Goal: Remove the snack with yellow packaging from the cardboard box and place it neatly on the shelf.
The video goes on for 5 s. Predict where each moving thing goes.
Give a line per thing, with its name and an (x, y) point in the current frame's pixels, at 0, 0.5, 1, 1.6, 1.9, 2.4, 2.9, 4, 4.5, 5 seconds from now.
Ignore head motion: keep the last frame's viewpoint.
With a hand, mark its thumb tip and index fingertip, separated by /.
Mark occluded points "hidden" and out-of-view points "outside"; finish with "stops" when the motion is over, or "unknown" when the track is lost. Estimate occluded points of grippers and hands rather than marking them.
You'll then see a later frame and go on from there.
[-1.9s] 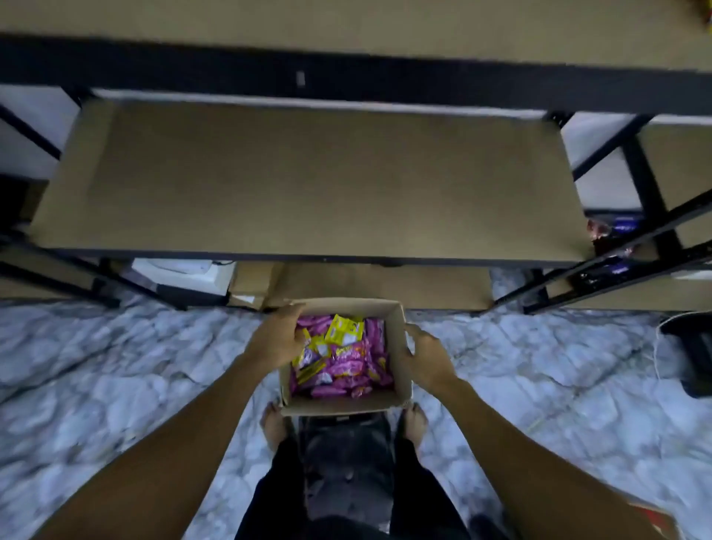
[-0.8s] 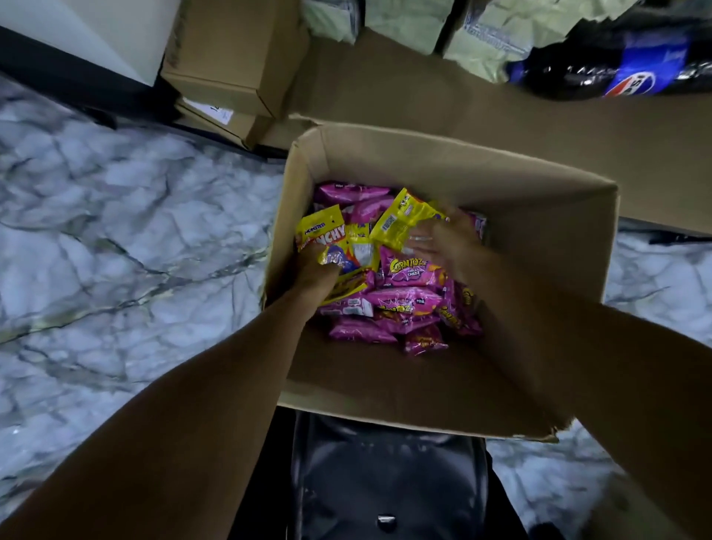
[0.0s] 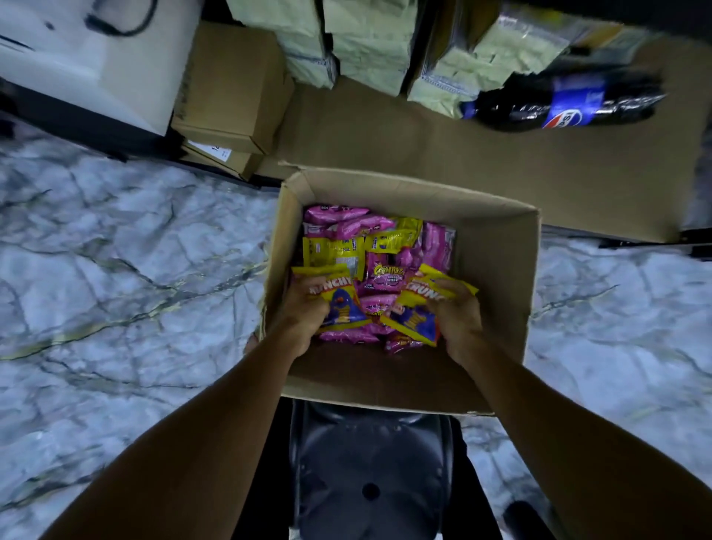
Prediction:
yellow Crunchy snack packet: (333, 298) (350, 380) hidden hidden hidden hidden hidden hidden hidden hidden
yellow Crunchy snack packet: (423, 305) (474, 398) hidden hidden hidden hidden hidden hidden hidden hidden
left hand: (322, 310)/(327, 279) (331, 389)/(348, 328) unknown
right hand: (426, 306)/(432, 285) (456, 360)/(458, 332) unknown

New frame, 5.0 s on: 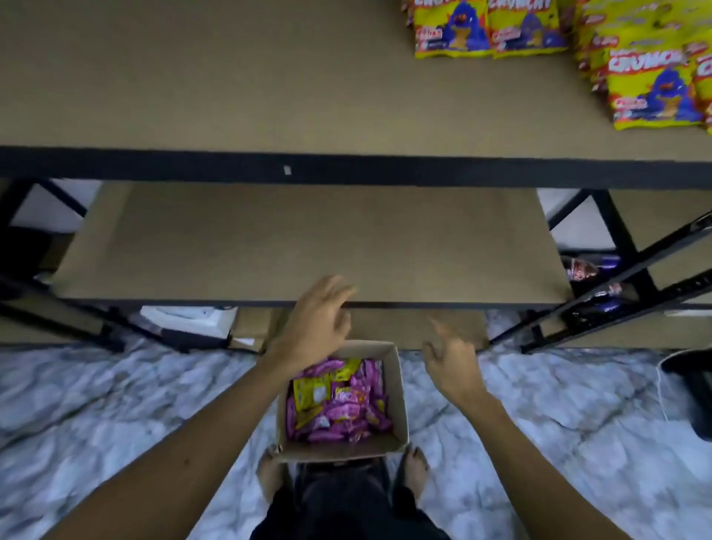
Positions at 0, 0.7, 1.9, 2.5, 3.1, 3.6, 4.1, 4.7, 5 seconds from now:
yellow Crunchy snack packet: (311, 392) (311, 392) (299, 444) (294, 434) (293, 443) (281, 443) (277, 474) (370, 257) (389, 212)
yellow Crunchy snack packet: (346, 370) (346, 370) (320, 438) (314, 436) (310, 444) (309, 436) (352, 453) (481, 279) (493, 223)
left hand: (345, 315)/(351, 291) (310, 458)/(313, 449) (311, 461)/(311, 459) (292, 463)/(301, 454) (309, 496)/(311, 483) (308, 496)/(310, 481) (321, 445)/(323, 430) (373, 260)/(377, 238) (393, 213)/(394, 188)
right hand: (428, 347)/(427, 316) (381, 453)/(377, 449) (356, 440)/(354, 437) (352, 453)/(353, 431) (361, 496)/(346, 470) (362, 475)/(368, 453) (401, 428)/(406, 410) (475, 285)/(510, 210) (496, 209)/(494, 186)

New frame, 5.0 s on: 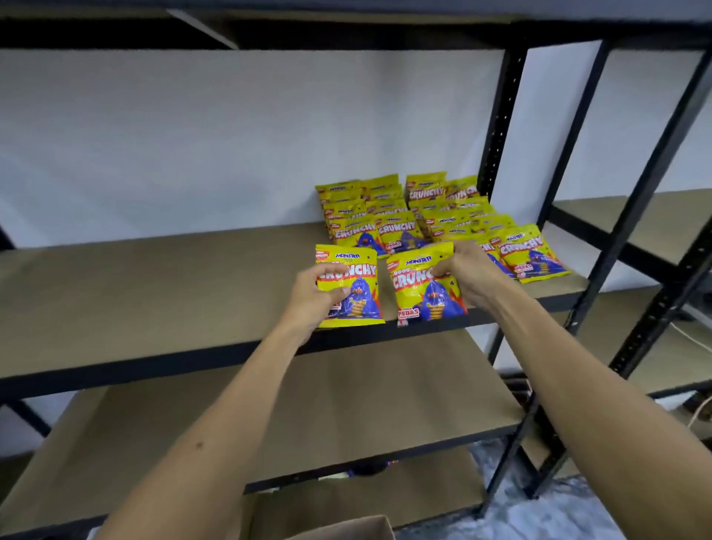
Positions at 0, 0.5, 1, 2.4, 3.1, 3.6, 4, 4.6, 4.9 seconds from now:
yellow Crunchy snack packet: (349, 285) (364, 248) (371, 232) hidden hidden hidden hidden hidden (363, 262)
yellow Crunchy snack packet: (426, 284) (410, 245) (412, 223) hidden hidden hidden hidden hidden (404, 251)
yellow Crunchy snack packet: outside outside outside outside outside outside outside (319, 518) (356, 451)
left hand: (353, 286)/(351, 268) (362, 244)/(369, 227) (371, 229)/(368, 216) (308, 422)/(313, 398) outside outside outside (304, 511)/(327, 501) (326, 434)/(352, 421)
right hand: (427, 274)/(423, 259) (429, 227)/(424, 215) (402, 228)/(399, 227) (385, 438)/(385, 416) outside outside outside (374, 530)/(366, 500) (417, 478)/(407, 450)

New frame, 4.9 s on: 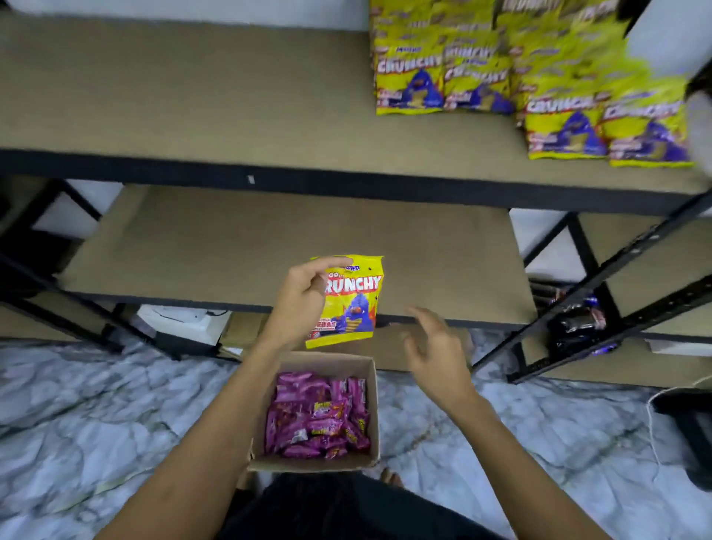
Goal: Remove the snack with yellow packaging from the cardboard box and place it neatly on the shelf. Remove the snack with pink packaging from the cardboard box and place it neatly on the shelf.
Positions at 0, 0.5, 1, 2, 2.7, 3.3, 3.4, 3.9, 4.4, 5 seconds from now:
yellow Crunchy snack packet: (346, 301) (471, 94) (475, 14) (473, 63) stops
pink Corntoz snack packet: (328, 410) (328, 410) (328, 410) (328, 410) (328, 410) (328, 410) (323, 351) (306, 362) (278, 360) (196, 399)
pink Corntoz snack packet: (325, 426) (325, 426) (325, 426) (325, 426) (325, 426) (325, 426) (335, 372) (347, 396) (350, 401) (356, 377)
left hand: (319, 275)/(351, 268) (443, 101)/(438, 17) (457, 15)/outside (411, 86)/(408, 24) (285, 354)/(291, 350) (327, 351)/(319, 352) (334, 351)/(320, 348) (309, 380)/(305, 373) (303, 389)/(286, 376) (288, 370)/(285, 358)
right hand: (409, 337)/(407, 309) (533, 140)/(519, 110) (522, 67)/(519, 79) (528, 107)/(555, 49) (364, 379)/(360, 375) (343, 381)/(350, 368) (340, 378)/(350, 366) (352, 393)/(351, 391) (344, 400)/(356, 391) (367, 380)/(364, 365)

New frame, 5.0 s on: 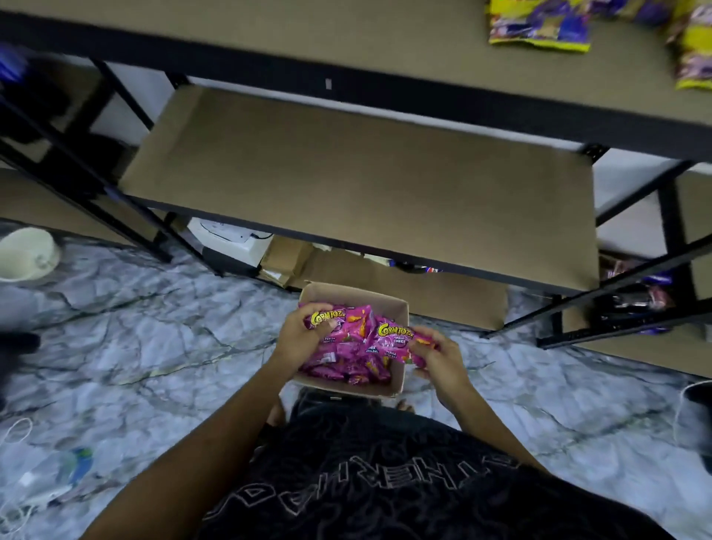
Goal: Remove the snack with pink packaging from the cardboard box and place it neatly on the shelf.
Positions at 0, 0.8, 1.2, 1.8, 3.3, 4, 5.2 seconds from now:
pink Corntoz snack packet: (338, 322) outside outside outside outside stops
pink Corntoz snack packet: (400, 340) (560, 31) outside outside outside stops
left hand: (336, 323)/(334, 311) (437, 31)/outside outside outside outside (333, 106)/(326, 37) (335, 334)/(336, 322)
right hand: (411, 345)/(410, 330) (588, 37)/outside outside outside outside (419, 135)/(416, 70) (388, 352)/(389, 345)

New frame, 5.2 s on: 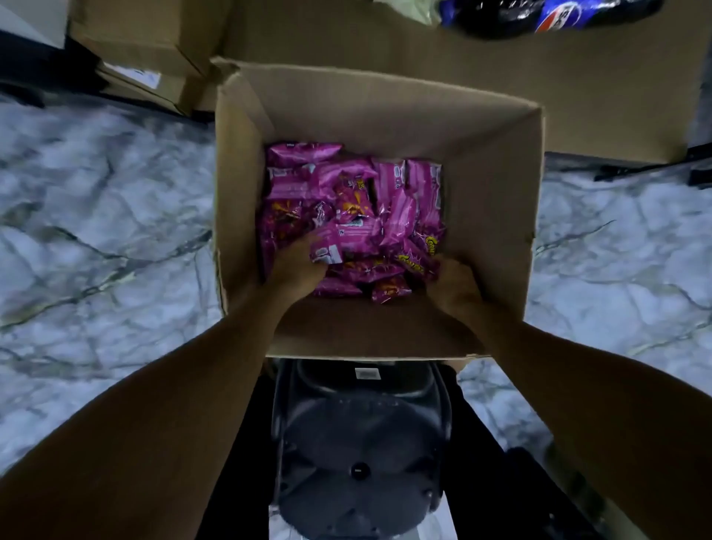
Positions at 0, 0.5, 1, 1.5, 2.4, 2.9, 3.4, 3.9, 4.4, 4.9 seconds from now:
pink Corntoz snack packet: (324, 245) (331, 253) (325, 257) (311, 348) hidden hidden hidden hidden hidden hidden
pink Corntoz snack packet: (413, 258) (395, 259) (401, 275) (440, 293) hidden hidden hidden hidden hidden hidden
left hand: (323, 261)/(322, 235) (344, 257)/(325, 233) (300, 289)/(285, 244) (289, 328)/(315, 285) unknown
right hand: (429, 280)/(426, 265) (416, 277)/(416, 258) (406, 295)/(415, 269) (447, 280)/(454, 249) unknown

